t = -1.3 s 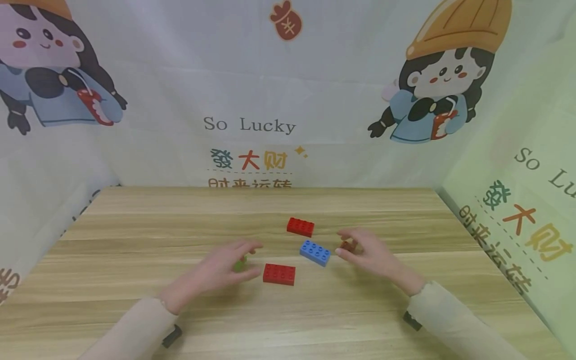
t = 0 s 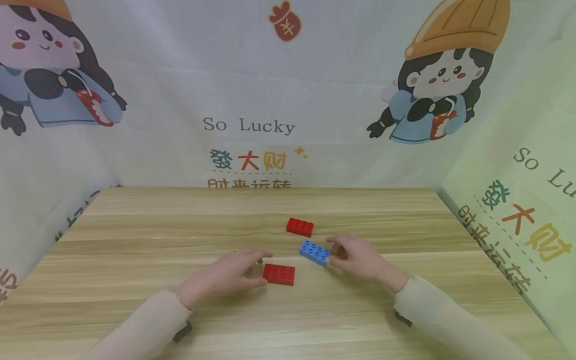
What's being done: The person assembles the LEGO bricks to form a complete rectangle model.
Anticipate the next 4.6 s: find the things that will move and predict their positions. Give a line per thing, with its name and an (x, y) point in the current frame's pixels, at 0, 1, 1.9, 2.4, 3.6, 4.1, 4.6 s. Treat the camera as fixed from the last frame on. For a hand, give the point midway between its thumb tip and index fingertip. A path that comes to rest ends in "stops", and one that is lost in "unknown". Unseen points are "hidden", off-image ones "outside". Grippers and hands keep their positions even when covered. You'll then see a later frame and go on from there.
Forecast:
blue 2x4 brick: (315, 253) (315, 253) (314, 262) (314, 269) stops
right hand: (317, 245) (315, 249) (315, 254) (314, 261) (312, 261) (312, 260) (313, 245)

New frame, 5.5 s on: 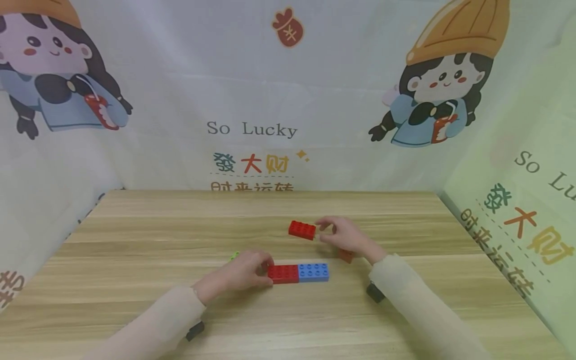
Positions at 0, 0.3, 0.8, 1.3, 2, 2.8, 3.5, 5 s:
bright red 2x4 brick: (302, 230) (302, 230) (302, 230) (302, 229) (303, 231) (309, 234) (316, 242) (312, 261)
right hand: (308, 227) (305, 224) (300, 222) (294, 224) (295, 228) (301, 230) (307, 237) (304, 255)

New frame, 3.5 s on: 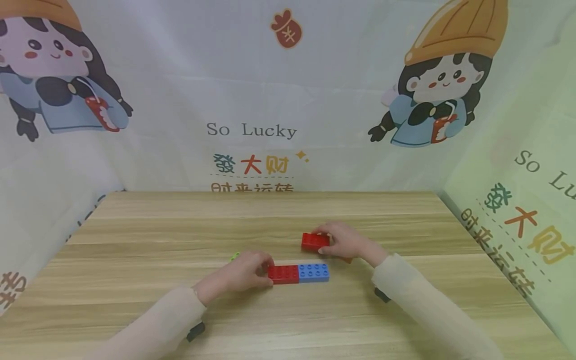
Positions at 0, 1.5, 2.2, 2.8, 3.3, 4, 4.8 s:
bright red 2x4 brick: (316, 242) (312, 262) (302, 267) stops
left hand: (268, 269) (268, 270) (268, 269) (268, 269) (268, 270) (268, 269) (280, 261)
right hand: (307, 238) (304, 255) (295, 261) stops

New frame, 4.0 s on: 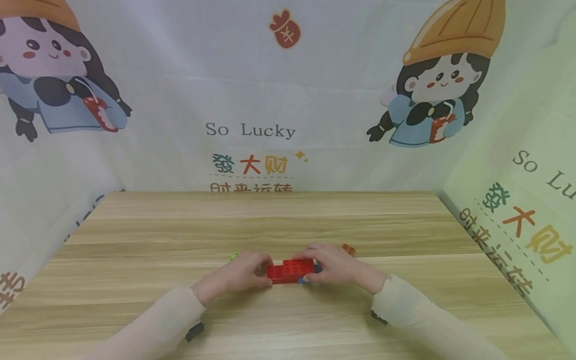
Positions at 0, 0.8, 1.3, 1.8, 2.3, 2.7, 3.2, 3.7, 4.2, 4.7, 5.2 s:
left hand: (267, 269) (279, 260) stops

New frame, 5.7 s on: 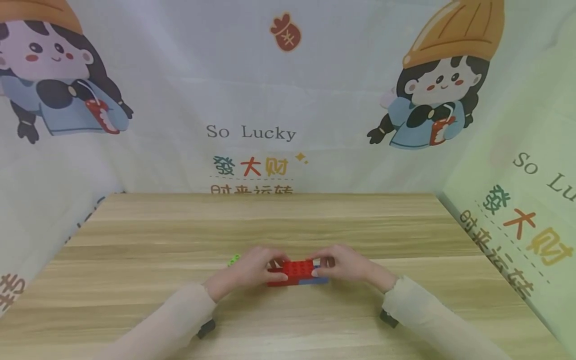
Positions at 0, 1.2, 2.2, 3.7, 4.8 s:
orange-brown 2x2 brick: (348, 252) (348, 252) (348, 252) (347, 255) (337, 261)
right hand: (300, 261) (324, 246) (334, 244) (334, 250) (326, 256)

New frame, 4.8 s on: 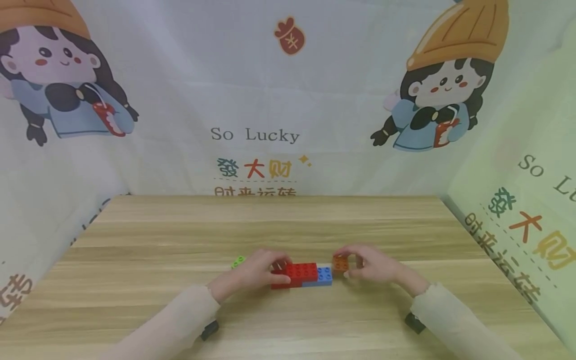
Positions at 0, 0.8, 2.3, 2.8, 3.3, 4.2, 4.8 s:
orange-brown 2x2 brick: (340, 263) (329, 268) (324, 270) stops
right hand: (329, 258) (319, 261) (313, 262) (313, 263) (309, 262) stops

